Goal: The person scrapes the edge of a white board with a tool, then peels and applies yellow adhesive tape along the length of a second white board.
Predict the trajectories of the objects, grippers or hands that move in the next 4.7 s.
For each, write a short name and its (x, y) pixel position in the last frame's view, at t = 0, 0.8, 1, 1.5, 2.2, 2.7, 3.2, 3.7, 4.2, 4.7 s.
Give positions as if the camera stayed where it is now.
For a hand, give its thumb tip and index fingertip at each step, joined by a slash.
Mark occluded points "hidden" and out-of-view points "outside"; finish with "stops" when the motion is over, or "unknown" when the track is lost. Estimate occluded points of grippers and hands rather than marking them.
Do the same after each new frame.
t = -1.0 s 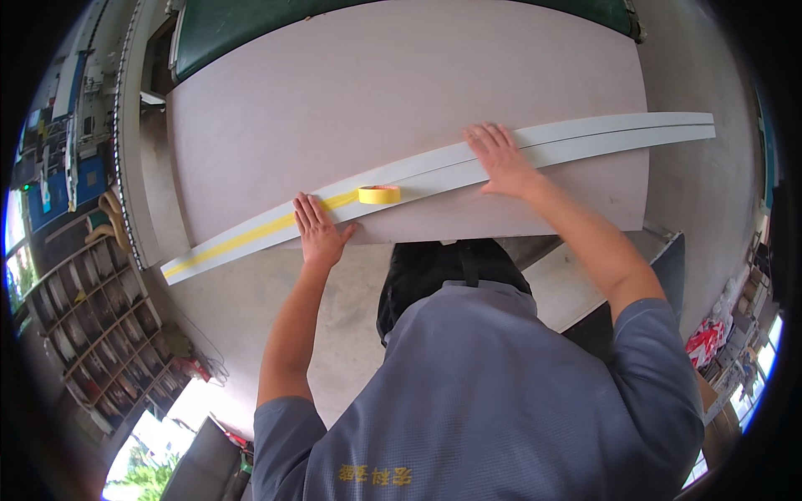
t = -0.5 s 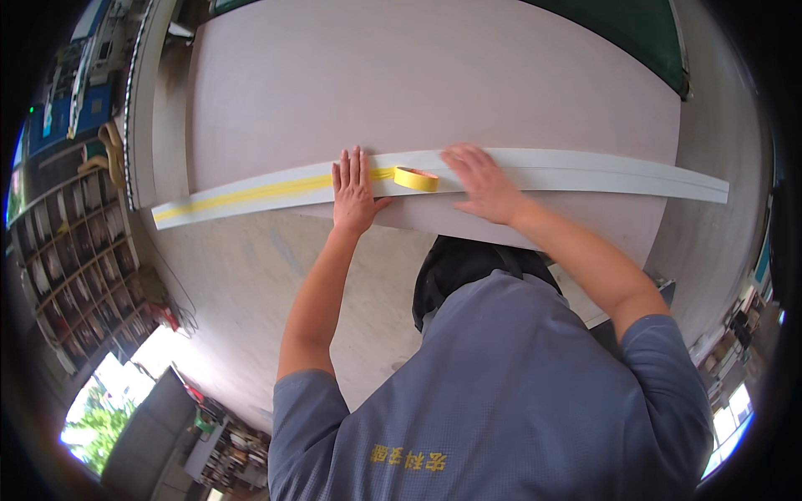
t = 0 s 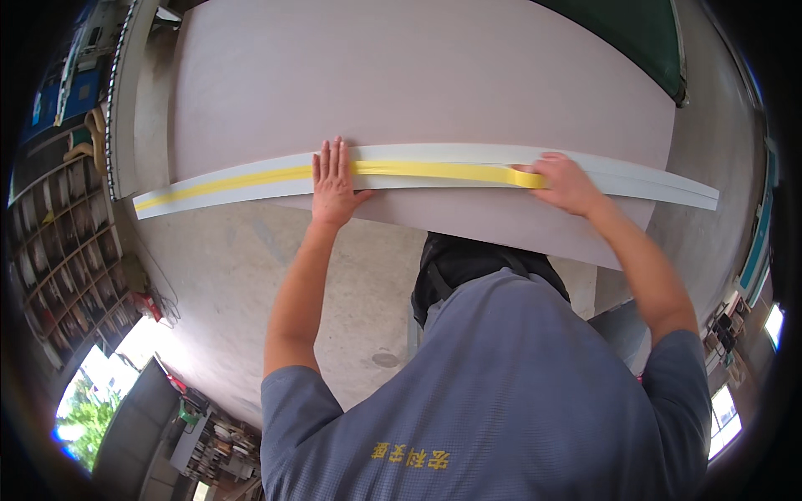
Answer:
yellow adhesive tape roll: (528, 177) (649, 201) (645, 182) (641, 179) (643, 180) (643, 181) (639, 178) (678, 198) (709, 202) (700, 196)
left hand: (369, 191)/(341, 142) (563, 185)/(587, 148) (561, 185)/(592, 159) (564, 186)/(588, 169) (589, 203)/(587, 163) (293, 164)/(259, 178) (564, 184)/(533, 157) (592, 194)/(581, 160) (612, 199)/(604, 161) (661, 209)/(657, 175)
right hand: (537, 193)/(523, 169) (642, 199)/(640, 196) (637, 180)/(641, 183) (634, 178)/(639, 181) (636, 178)/(644, 188) (639, 179)/(646, 187) (627, 177)/(633, 183) (672, 204)/(662, 190) (705, 207)/(702, 202) (694, 196)/(693, 194)

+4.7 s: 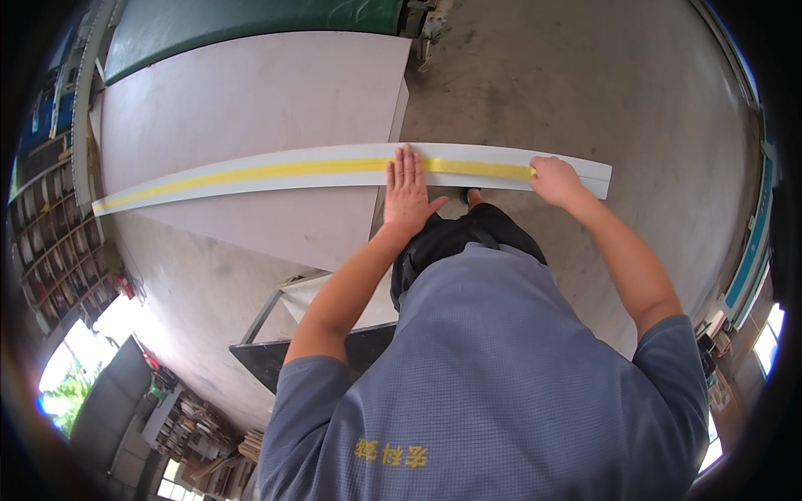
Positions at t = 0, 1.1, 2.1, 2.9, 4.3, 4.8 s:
yellow adhesive tape roll: (536, 174) hidden (505, 199) (478, 181) (261, 284) (170, 311)
left hand: (446, 198)/(416, 151) (431, 190)/(425, 151) (438, 183)/(437, 148) (423, 192)/(430, 154) (226, 255)/(228, 253) (153, 291)/(157, 284)
right hand: (532, 176)/(537, 174) (457, 243)/(453, 233) (469, 177)/(478, 176) (449, 160)/(466, 164) (242, 253)/(244, 252) (157, 294)/(169, 301)

